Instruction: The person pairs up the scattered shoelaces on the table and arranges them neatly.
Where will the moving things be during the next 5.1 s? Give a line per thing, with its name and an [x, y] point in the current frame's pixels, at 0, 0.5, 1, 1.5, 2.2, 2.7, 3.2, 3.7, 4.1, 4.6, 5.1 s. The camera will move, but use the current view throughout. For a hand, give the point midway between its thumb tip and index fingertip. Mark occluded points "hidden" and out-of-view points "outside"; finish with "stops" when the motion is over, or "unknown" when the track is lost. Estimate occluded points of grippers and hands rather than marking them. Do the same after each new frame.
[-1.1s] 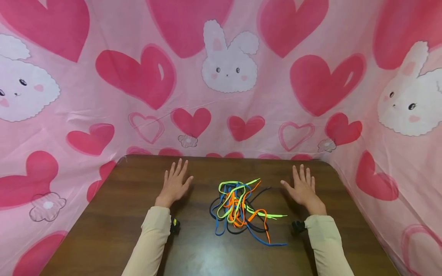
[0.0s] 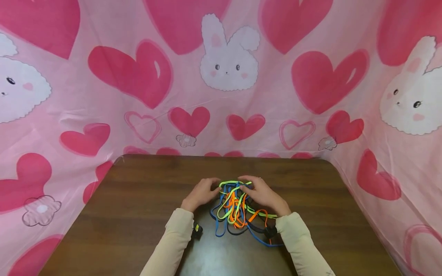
neon green shoelace: [228, 191] [228, 190] [226, 194] [226, 192] [225, 190] [220, 187] [219, 187] [215, 187] [217, 186] stops
left hand: [220, 187] [225, 191] [218, 194] [204, 193] [189, 189] [174, 182] [167, 184] [153, 184] [149, 184] [140, 183] [135, 183]
right hand: [240, 184] [230, 189] [232, 199] [240, 196] [252, 197] [261, 197] [267, 195] [274, 194] [282, 193] [295, 194] [303, 192]

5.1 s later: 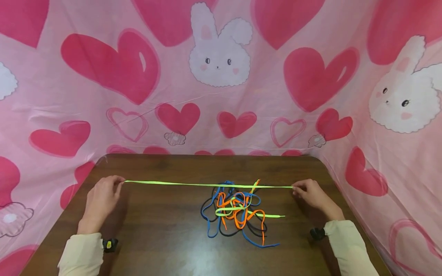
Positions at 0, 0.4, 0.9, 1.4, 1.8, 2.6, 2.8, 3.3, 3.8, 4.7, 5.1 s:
neon green shoelace: [209, 185] [212, 176] [215, 175] [216, 174] [217, 173] [218, 169] stops
left hand: [120, 186] [125, 181] [133, 177] [137, 181] [140, 176] [142, 171] [142, 171] [143, 170] [144, 169] [171, 174] [210, 189]
right hand: [294, 190] [297, 180] [293, 174] [291, 177] [291, 174] [292, 172] [292, 171] [292, 170] [293, 170] [278, 180] [243, 200]

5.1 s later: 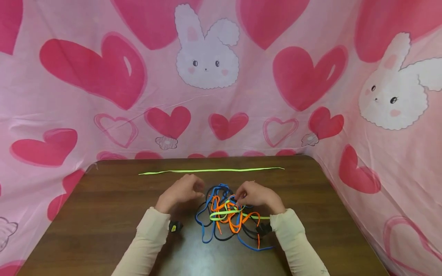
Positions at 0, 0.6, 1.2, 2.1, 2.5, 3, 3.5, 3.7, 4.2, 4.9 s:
neon green shoelace: [220, 213] [220, 217] [222, 214] [228, 199] [230, 195] [231, 188] [225, 182] [223, 182] [221, 180] [220, 175]
left hand: [203, 194] [219, 208] [219, 214] [221, 204] [218, 201] [213, 197] [203, 191] [199, 189] [195, 186] [185, 182]
right hand: [237, 203] [227, 219] [228, 218] [235, 202] [243, 198] [253, 188] [259, 181] [262, 179] [268, 177] [279, 173]

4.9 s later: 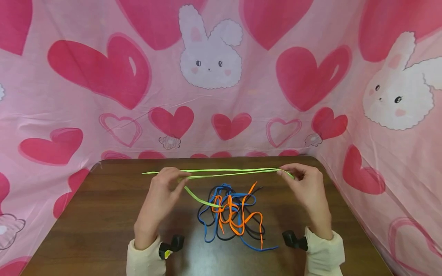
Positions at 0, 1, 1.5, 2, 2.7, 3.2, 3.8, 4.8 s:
left hand: [188, 180] [166, 171] [163, 167] [148, 170] [126, 173] [121, 173] [121, 179] [127, 176]
right hand: [282, 172] [294, 169] [304, 166] [304, 166] [306, 170] [313, 167] [313, 171] [303, 171]

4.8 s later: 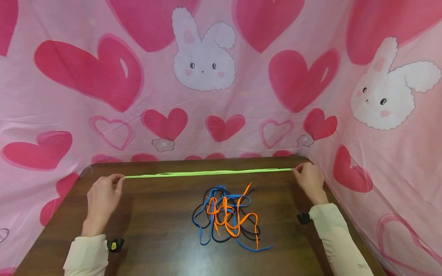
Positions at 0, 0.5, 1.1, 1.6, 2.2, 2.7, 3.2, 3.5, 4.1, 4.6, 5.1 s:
left hand: [119, 180] [125, 182] [129, 186] [131, 187] [133, 181] [134, 179] [134, 179] [131, 178] [171, 174] [203, 179] [208, 188]
right hand: [296, 171] [290, 177] [287, 179] [285, 177] [283, 175] [282, 174] [282, 174] [283, 169] [241, 177] [230, 197] [230, 202]

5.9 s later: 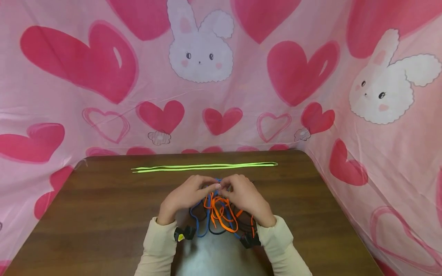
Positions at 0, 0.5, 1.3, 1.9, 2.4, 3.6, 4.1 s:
blue shoelace: [219, 189] [218, 191] [220, 187] [221, 180] [221, 174] [216, 165] [214, 163]
left hand: [220, 188] [219, 198] [209, 196] [200, 189] [190, 182] [164, 165] [157, 161]
right hand: [217, 194] [221, 193] [232, 187] [241, 181] [252, 174] [268, 166] [273, 165]

